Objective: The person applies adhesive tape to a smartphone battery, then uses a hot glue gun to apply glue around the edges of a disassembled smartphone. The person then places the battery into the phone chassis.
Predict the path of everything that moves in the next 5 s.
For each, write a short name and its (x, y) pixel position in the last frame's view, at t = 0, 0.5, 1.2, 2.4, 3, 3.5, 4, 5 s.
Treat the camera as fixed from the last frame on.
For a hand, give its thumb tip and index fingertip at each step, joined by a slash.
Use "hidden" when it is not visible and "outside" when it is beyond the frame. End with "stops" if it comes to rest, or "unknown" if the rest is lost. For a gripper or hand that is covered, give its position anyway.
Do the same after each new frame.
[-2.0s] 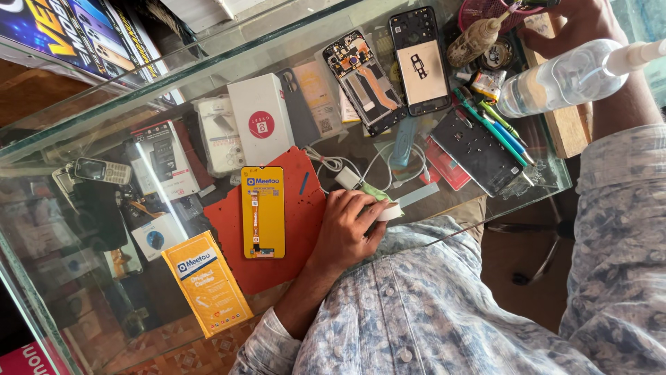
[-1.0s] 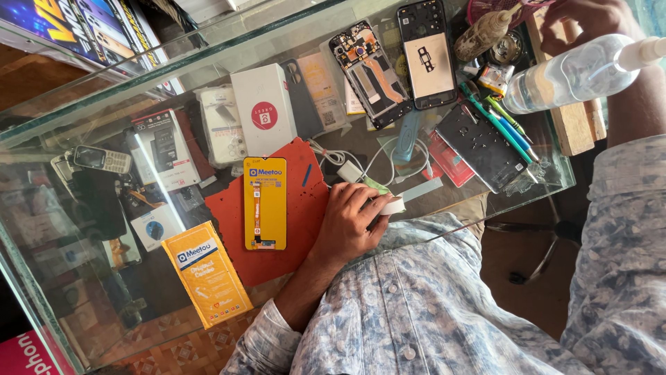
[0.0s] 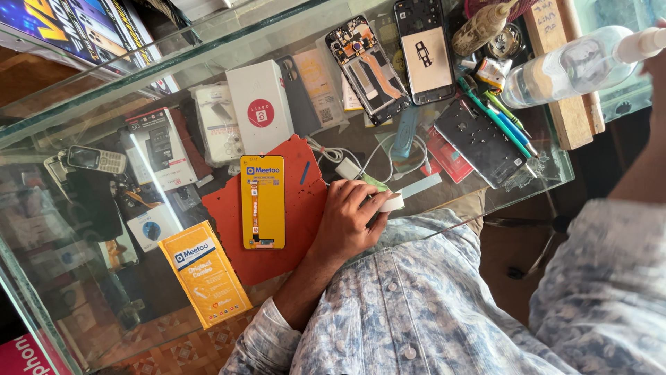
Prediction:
white tape roll: (391, 203) (394, 201) (392, 201) (393, 202) (393, 202) (392, 202) (392, 202) (350, 205)
small thin cutting blade: hidden (471, 175) (438, 177) (409, 191) (406, 193) (407, 193) (421, 210) hidden
left hand: (387, 215)/(389, 193) (390, 210)/(394, 189) (388, 212)/(392, 191) (386, 210)/(391, 190) (386, 209)/(391, 190) (386, 210)/(390, 190) (398, 215)/(391, 191) (372, 202)/(360, 212)
right hand: (597, 42)/(599, 35) (488, 178)/(481, 171) (441, 188)/(444, 182) (410, 206)/(413, 198) (405, 211)/(407, 196) (405, 212)/(407, 195) (420, 224)/(427, 222) (451, 150)/(454, 150)

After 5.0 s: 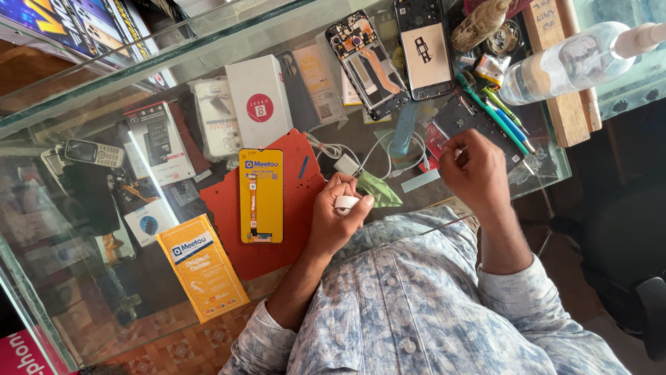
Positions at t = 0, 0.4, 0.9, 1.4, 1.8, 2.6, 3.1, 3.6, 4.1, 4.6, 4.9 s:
white tape roll: (347, 203) (341, 216) (292, 279) hidden hidden hidden hidden hidden hidden hidden hidden
strip of white adhesive tape: (420, 180) (420, 180) (420, 180) (420, 180) (420, 180) (420, 180) (420, 180) (420, 180) (414, 190) (410, 192) (403, 206)
yellow-backed replacement phone screen: (261, 196) (261, 196) (261, 196) (261, 196) (261, 196) (261, 196) (261, 196) (260, 200) (260, 202) (257, 203) (256, 229)
left hand: (369, 201)/(356, 211) (362, 210)/(343, 213) (317, 283)/(307, 273) (293, 284)/(287, 271) (307, 253)/(303, 242) (297, 325)/(301, 315) (290, 228)/(223, 208) (285, 239)/(230, 226) (286, 239)/(235, 228) (260, 235)/(234, 223) (226, 241)/(196, 233)
right hand: (449, 149)/(452, 149) (438, 152)/(438, 144) (435, 181)/(430, 168) (431, 184)/(425, 176) (438, 202)/(439, 195) (509, 194)/(529, 163) (421, 197)/(428, 175) (425, 199)/(437, 180) (428, 190)/(433, 180) (428, 189)/(435, 185) (419, 215)/(423, 210)

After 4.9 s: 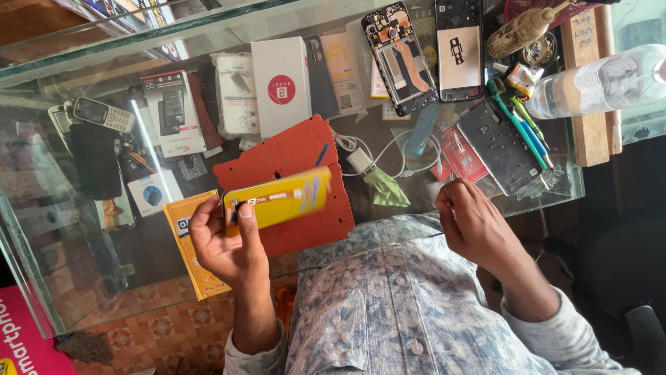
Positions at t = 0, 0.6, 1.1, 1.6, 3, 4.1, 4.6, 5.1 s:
strip of white adhesive tape: (428, 195) (411, 238) (412, 211) (414, 218) (415, 207) (408, 202) (402, 201) (402, 201)
yellow-backed replacement phone screen: (277, 201) (383, 263) (390, 265) (386, 246) (405, 253) (400, 251) stops
left hand: (246, 209)/(217, 198) (374, 193)/(410, 209) (396, 194)/(413, 229) (401, 206)/(407, 201) (406, 222)/(411, 196) (385, 197)/(392, 194) (378, 194)/(388, 193) (377, 193)/(387, 192)
right hand: (440, 207)/(446, 201) (423, 224)/(423, 205) (421, 202)/(431, 189) (426, 235)/(430, 221) (435, 196)/(445, 194) (430, 201)/(435, 198) stops

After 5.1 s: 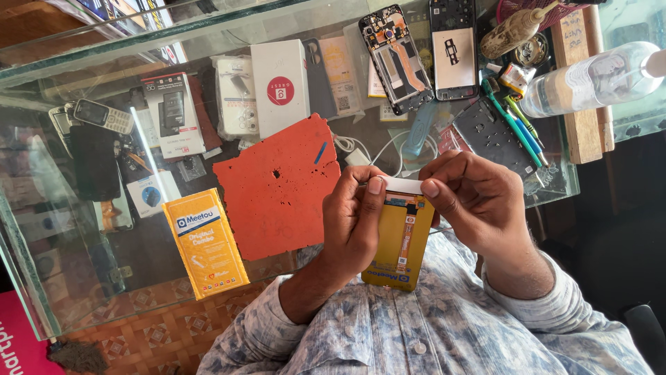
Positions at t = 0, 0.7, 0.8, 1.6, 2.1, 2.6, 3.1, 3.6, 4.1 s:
right hand: (429, 187)/(429, 188) (430, 187)/(430, 192) (430, 186)/(430, 191) (428, 189)/(430, 193) (427, 189)/(431, 193) (426, 189)/(428, 192) (422, 190)/(427, 192) (420, 194)/(429, 193) (419, 198)/(428, 194)

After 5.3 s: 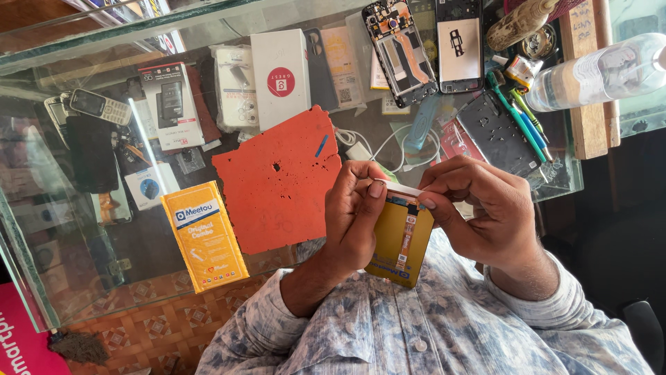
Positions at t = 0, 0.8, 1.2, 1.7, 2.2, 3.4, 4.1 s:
left hand: (377, 186)/(383, 182) (371, 186)/(379, 182) (376, 188)/(383, 182) (377, 187)/(383, 183) (376, 188)/(381, 183) (392, 193)/(391, 186) (389, 191)/(388, 184)
right hand: (423, 195)/(433, 190) (417, 200)/(427, 193) (424, 195)/(433, 192) (426, 195)/(433, 193) (423, 196)/(432, 195) (425, 198)/(423, 172) (424, 195)/(431, 189)

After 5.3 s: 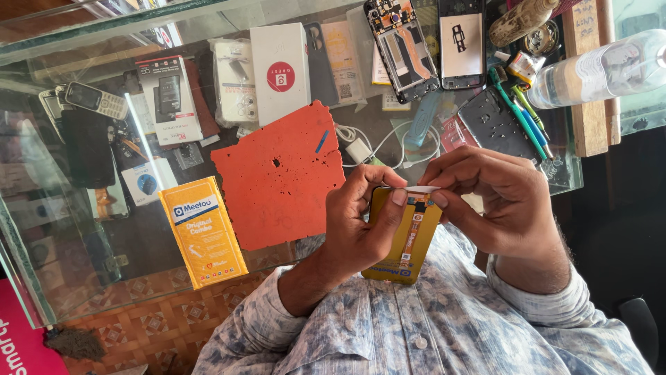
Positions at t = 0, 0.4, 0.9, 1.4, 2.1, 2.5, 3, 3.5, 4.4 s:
strip of white adhesive tape: (418, 189) (416, 192) (410, 198) (421, 203) (424, 184) (427, 189) stops
left hand: (401, 194)/(397, 185) (400, 197)/(397, 187) (402, 210)/(399, 187) (405, 209)/(402, 201) (402, 187)/(401, 178) (401, 191)/(399, 182) (398, 190)/(397, 184) stops
right hand: (437, 193)/(435, 183) (420, 203)/(423, 187) (428, 207)/(429, 197) (432, 206)/(435, 194) (439, 193)/(446, 191) (459, 200)/(448, 193) (444, 196)/(452, 197) (442, 199)/(456, 203) (444, 200)/(457, 202)

